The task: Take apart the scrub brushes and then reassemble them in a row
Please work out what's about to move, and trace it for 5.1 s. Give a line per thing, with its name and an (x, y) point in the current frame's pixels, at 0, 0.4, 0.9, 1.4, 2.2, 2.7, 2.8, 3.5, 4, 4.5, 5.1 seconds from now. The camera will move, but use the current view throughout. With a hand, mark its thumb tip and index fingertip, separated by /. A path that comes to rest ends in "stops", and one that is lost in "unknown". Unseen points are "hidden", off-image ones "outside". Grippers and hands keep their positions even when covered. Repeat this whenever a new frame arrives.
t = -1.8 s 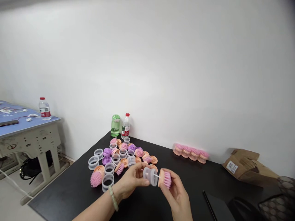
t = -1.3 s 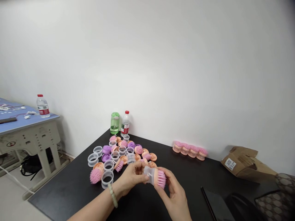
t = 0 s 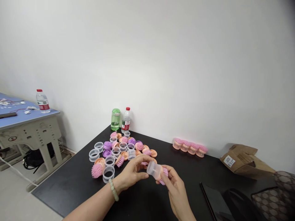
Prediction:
pink bristle brush head: (163, 176) (161, 174) (153, 173) (132, 161) (139, 167) (142, 170) (142, 169) (144, 175) (146, 165) (148, 165) (144, 166)
clear plastic brush body: (154, 170) (152, 170) (146, 165) (131, 151) (146, 167) (149, 171) (149, 170) (151, 176) (154, 169) (156, 169) (153, 170)
peach round brush cap: (153, 161) (153, 161) (153, 161) (153, 161) (161, 169) (156, 173) (155, 171) (156, 178) (160, 171) (161, 171) (157, 173)
left hand: (153, 177)/(154, 160) (154, 174)/(153, 163) (150, 169)/(148, 161) (137, 148)/(136, 149) (145, 176)/(147, 162) (154, 181)/(152, 165) (154, 181)/(152, 165) (154, 182)/(155, 173) (152, 168)/(150, 162) (151, 167)/(150, 161) (152, 176)/(149, 161)
right hand: (161, 170)/(159, 169) (156, 176)/(158, 169) (155, 175)/(157, 167) (153, 168)/(154, 160) (160, 171)/(159, 162) (156, 178)/(152, 162) (155, 177)/(152, 162) (154, 169)/(151, 178) (158, 171)/(156, 164) (160, 168)/(156, 167) (156, 170)/(154, 165)

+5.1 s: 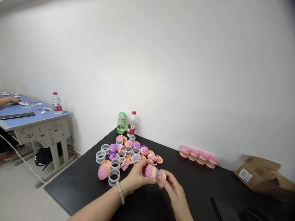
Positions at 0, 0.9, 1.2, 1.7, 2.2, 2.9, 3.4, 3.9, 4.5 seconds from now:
pink bristle brush head: (151, 172) (167, 172) (178, 163) (177, 148) stops
clear plastic brush body: (159, 177) (170, 179) (177, 168) (177, 159) (178, 151) stops
peach round brush cap: (164, 180) (172, 182) (176, 171) (175, 153) stops
pink bristle brush head: (150, 164) (150, 164) (150, 164) (150, 164) (150, 164) (150, 164) (152, 171) (167, 175) (164, 180)
clear plastic brush body: (136, 159) (136, 159) (136, 159) (136, 159) (136, 159) (142, 167) (145, 172) (153, 178) (153, 179)
left hand: (159, 183)/(155, 168) (157, 187)/(158, 168) (153, 185)/(160, 170) (155, 195)/(164, 178) (156, 192)/(157, 174) (136, 168)/(141, 164) (145, 181)/(146, 169) (157, 192)/(150, 174) (161, 194)/(157, 176)
right hand: (162, 177)/(160, 172) (167, 182)/(166, 175) (175, 168)/(177, 170) (173, 154)/(175, 152) (165, 164)/(167, 161) (158, 181)/(156, 167) (156, 176)/(150, 166) (168, 178)/(169, 167) (162, 186)/(164, 172)

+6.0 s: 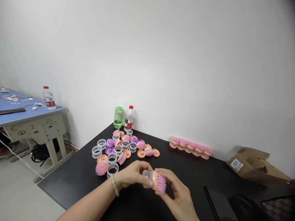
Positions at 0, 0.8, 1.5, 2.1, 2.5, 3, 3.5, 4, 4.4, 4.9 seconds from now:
pink bristle brush head: (159, 182) (162, 176) (160, 179) (161, 177) (160, 181) (161, 178) (158, 180) (165, 176) (164, 176) (160, 179)
clear plastic brush body: (148, 179) (151, 173) (150, 174) (152, 173) (151, 174) (151, 170) (150, 173) (155, 171) (154, 172) (150, 180)
left hand: (156, 188)/(154, 178) (161, 189)/(156, 169) (157, 179)/(153, 172) (158, 176)/(158, 171) (158, 174)/(152, 170) (158, 171)/(152, 167) (157, 170)/(151, 171) (155, 179)/(155, 161) (156, 182)/(156, 162) (159, 196)/(153, 177)
right hand: (157, 188)/(158, 176) (158, 179)/(161, 167) (158, 181)/(157, 175) (156, 178)/(157, 170) (158, 181)/(157, 174) (158, 181)/(160, 170) (158, 181)/(157, 173) (159, 177)/(160, 170) (159, 177)/(161, 169) (157, 179)/(160, 167)

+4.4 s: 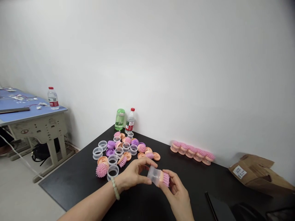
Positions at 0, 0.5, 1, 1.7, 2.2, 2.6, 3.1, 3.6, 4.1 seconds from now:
pink bristle brush head: (164, 180) (160, 183) (141, 155) (137, 158) (144, 167) (146, 168) (146, 169) (145, 179) (149, 174)
clear plastic brush body: (154, 175) (150, 183) (142, 163) (145, 161) (152, 173) (154, 173) (154, 175) (152, 180) (157, 179)
peach round brush cap: (156, 157) (156, 157) (156, 157) (160, 161) (158, 176) (160, 177) (160, 179) (159, 183) (162, 181)
left hand: (156, 186)/(157, 165) (159, 200)/(153, 181) (148, 166)/(143, 154) (147, 167)/(142, 155) (155, 183)/(148, 164) (156, 182)/(149, 167) (156, 183)/(149, 170) (155, 172)/(148, 178) (160, 192)/(153, 172)
right hand: (159, 180)/(162, 172) (157, 183)/(161, 170) (160, 172)/(162, 167) (159, 163)/(160, 157) (159, 182)/(161, 166) (160, 182)/(160, 170) (159, 184)/(159, 169) (164, 186)/(156, 180) (158, 180)/(158, 178)

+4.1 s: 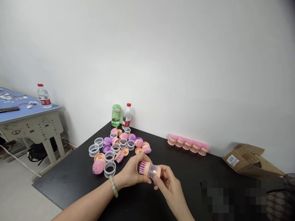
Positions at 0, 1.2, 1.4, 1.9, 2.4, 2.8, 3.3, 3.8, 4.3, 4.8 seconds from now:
pink bristle brush head: (145, 168) (163, 153) (165, 143) (166, 135) stops
clear plastic brush body: (153, 173) (161, 158) (164, 147) (164, 138) stops
peach round brush cap: (159, 174) (161, 161) (163, 148) (164, 140) stops
pink bristle brush head: (147, 149) (147, 149) (147, 149) (147, 149) (147, 149) (147, 149) (147, 149) (146, 147) (155, 161) (155, 167)
clear plastic brush body: (131, 145) (131, 145) (131, 145) (131, 145) (131, 145) (130, 147) (141, 160) (136, 152) (139, 157) (142, 163)
left hand: (156, 185)/(150, 165) (144, 174)/(150, 155) (145, 179)/(154, 160) (150, 186)/(155, 164) (155, 188)/(151, 184) (154, 189)/(149, 184) (143, 169)/(140, 156) (138, 155)/(137, 147) (141, 159)/(143, 151) (144, 167)/(147, 158)
right hand: (154, 173)/(154, 171) (161, 158)/(162, 158) (163, 147)/(166, 147) (164, 143)/(167, 141) (146, 142)/(146, 140) (132, 147)/(129, 150) (143, 161)/(142, 164) (146, 146)/(149, 146) (151, 164)/(155, 158) (152, 171)/(154, 159)

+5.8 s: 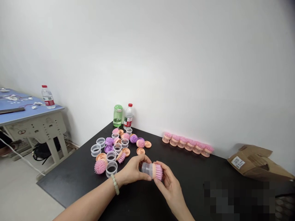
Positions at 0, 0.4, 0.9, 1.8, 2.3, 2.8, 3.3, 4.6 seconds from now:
pink bristle brush head: (157, 171) (157, 172) (155, 176) (158, 172) (158, 171) (158, 173) (155, 174) (134, 153)
clear plastic brush body: (147, 170) (147, 170) (145, 174) (149, 169) (149, 168) (150, 171) (150, 176) (142, 154)
peach round brush cap: (141, 152) (141, 152) (141, 152) (141, 152) (141, 152) (141, 152) (141, 152) (148, 169)
left hand: (154, 182)/(151, 166) (154, 182)/(151, 166) (153, 169)/(149, 171) (154, 178)/(153, 158) (153, 175)/(152, 157) (147, 171)/(150, 170) (154, 180)/(153, 170) (142, 155)/(137, 150)
right hand: (155, 175)/(155, 163) (154, 176)/(155, 166) (156, 179)/(153, 169) (155, 172)/(155, 167) (155, 172)/(156, 165) (155, 171)/(155, 168) (151, 173)/(155, 168) (150, 172)/(150, 168)

